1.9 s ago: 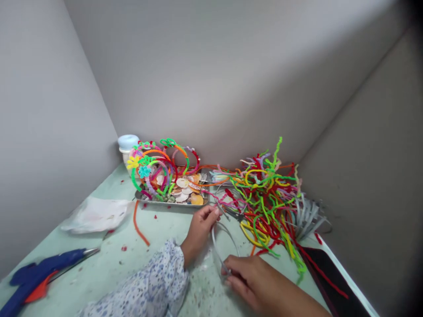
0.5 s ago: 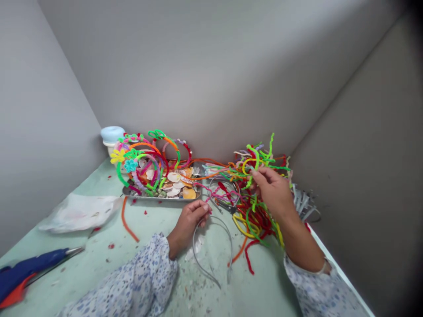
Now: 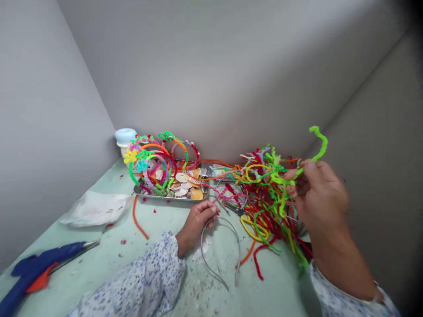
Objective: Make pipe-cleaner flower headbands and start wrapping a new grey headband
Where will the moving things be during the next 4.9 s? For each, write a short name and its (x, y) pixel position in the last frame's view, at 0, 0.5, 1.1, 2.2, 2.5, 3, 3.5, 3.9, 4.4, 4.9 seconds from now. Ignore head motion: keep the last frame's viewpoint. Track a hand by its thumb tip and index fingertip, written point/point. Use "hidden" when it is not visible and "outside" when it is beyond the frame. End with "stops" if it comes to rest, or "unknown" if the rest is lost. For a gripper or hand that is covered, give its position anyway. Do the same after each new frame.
grey headband: (221, 219) (222, 219) (206, 245) (222, 216) (222, 216) (224, 218) (218, 215) (220, 217) (228, 222) (228, 223)
lime green pipe cleaner: (296, 173) (269, 185) (217, 197) (251, 198) (261, 197) (228, 209) (234, 229) (236, 229) (223, 171) (230, 167)
left hand: (218, 208)/(219, 212) (218, 208)/(222, 209) (227, 217)/(226, 211) (212, 201)/(215, 210) (212, 200)/(215, 209) (214, 202)/(219, 210) (209, 198)/(213, 203) (210, 198)/(215, 203) (225, 213)/(224, 216) (226, 211)/(225, 218)
right hand: (306, 162)/(303, 166) (279, 171)/(272, 176) (220, 201)/(215, 202) (265, 184)/(261, 182) (274, 176)/(270, 179) (228, 211)/(237, 222) (245, 248)/(258, 259) (249, 250)/(260, 263) (224, 200)/(224, 210) (227, 200)/(223, 206)

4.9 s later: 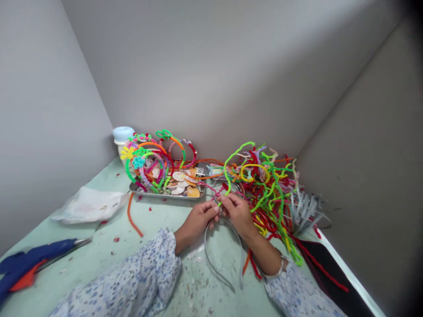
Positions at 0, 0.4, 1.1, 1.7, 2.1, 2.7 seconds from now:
grey headband: (223, 219) (224, 221) (238, 239) (232, 229) stops
lime green pipe cleaner: (226, 164) (219, 163) (222, 162) (244, 171) (246, 176) (251, 181)
left hand: (221, 207)/(221, 215) (222, 211)/(224, 220) (220, 212)/(223, 217) (227, 222)/(228, 228) (227, 223)/(228, 225) (224, 220)/(226, 224)
right hand: (222, 196)/(219, 203) (223, 195)/(219, 202) (225, 194)/(223, 204) (237, 187)/(232, 192) (233, 191)/(228, 194) (238, 191)/(234, 197)

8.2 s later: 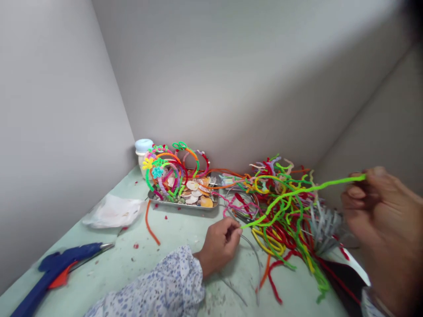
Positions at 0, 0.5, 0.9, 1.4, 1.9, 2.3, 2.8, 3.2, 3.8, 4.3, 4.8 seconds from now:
lime green pipe cleaner: (297, 191) (304, 204) (288, 195) (292, 199) (318, 265) (243, 271) (229, 273) (214, 270) (205, 275) stops
left hand: (239, 231)/(240, 235) (235, 224)/(235, 232) (224, 212)/(224, 224) (226, 212)/(226, 226) (231, 213)/(239, 224) (237, 217)/(235, 223) (235, 217)/(234, 223) (232, 215)/(231, 224) (231, 217)/(228, 223) (232, 217)/(229, 224) (233, 220)/(231, 226)

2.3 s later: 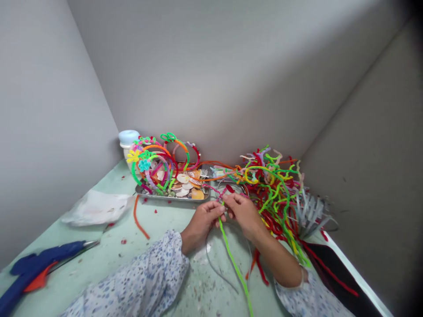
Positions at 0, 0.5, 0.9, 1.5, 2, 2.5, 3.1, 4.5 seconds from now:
lime green pipe cleaner: (232, 258) (219, 261) (204, 260) (195, 265) (195, 267) (195, 268) (194, 268) (189, 272)
right hand: (224, 195)/(225, 206) (226, 202)/(224, 204) (226, 205)/(225, 205) (227, 209)/(226, 212) (231, 208)/(230, 210) (230, 207)/(230, 210) (234, 211)/(234, 213) (229, 206)/(230, 208)

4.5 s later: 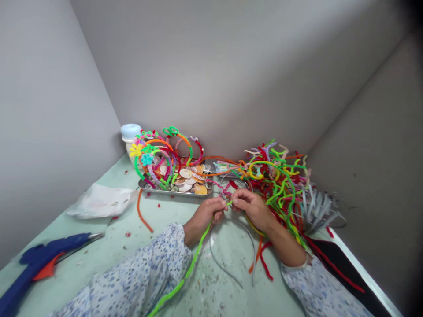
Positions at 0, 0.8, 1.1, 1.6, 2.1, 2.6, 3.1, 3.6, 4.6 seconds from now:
lime green pipe cleaner: (192, 265) (189, 261) (189, 262) (195, 262) (200, 255) (206, 243) (215, 232) (217, 229) (226, 225)
left hand: (226, 202)/(226, 210) (226, 203)/(225, 209) (227, 203)/(226, 210) (229, 201)/(230, 210) (232, 205)/(235, 212) (232, 205)/(239, 213) (235, 209)/(240, 215) (235, 209)/(239, 214) (238, 213)/(241, 219)
right hand: (233, 200)/(234, 202) (233, 200)/(233, 201) (235, 200)/(235, 201) (235, 195)/(233, 198) (239, 192)/(238, 195) (243, 189)/(243, 191) (248, 184)/(250, 186) (241, 189)/(240, 196) (248, 186)/(247, 188)

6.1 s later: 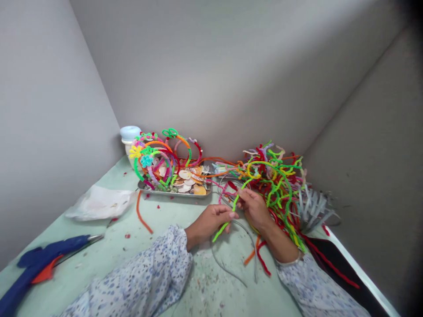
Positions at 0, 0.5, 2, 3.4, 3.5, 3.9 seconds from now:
grey headband: (238, 223) (238, 223) (238, 223) (238, 223) (238, 223) (227, 209)
lime green pipe cleaner: (237, 199) (246, 187) (240, 173) (241, 178) (295, 191) (308, 234)
right hand: (239, 191)/(239, 198) (246, 187)/(244, 192) (237, 194)/(231, 197) (197, 258)/(190, 264) (214, 229)/(207, 236) (225, 228)/(225, 231)

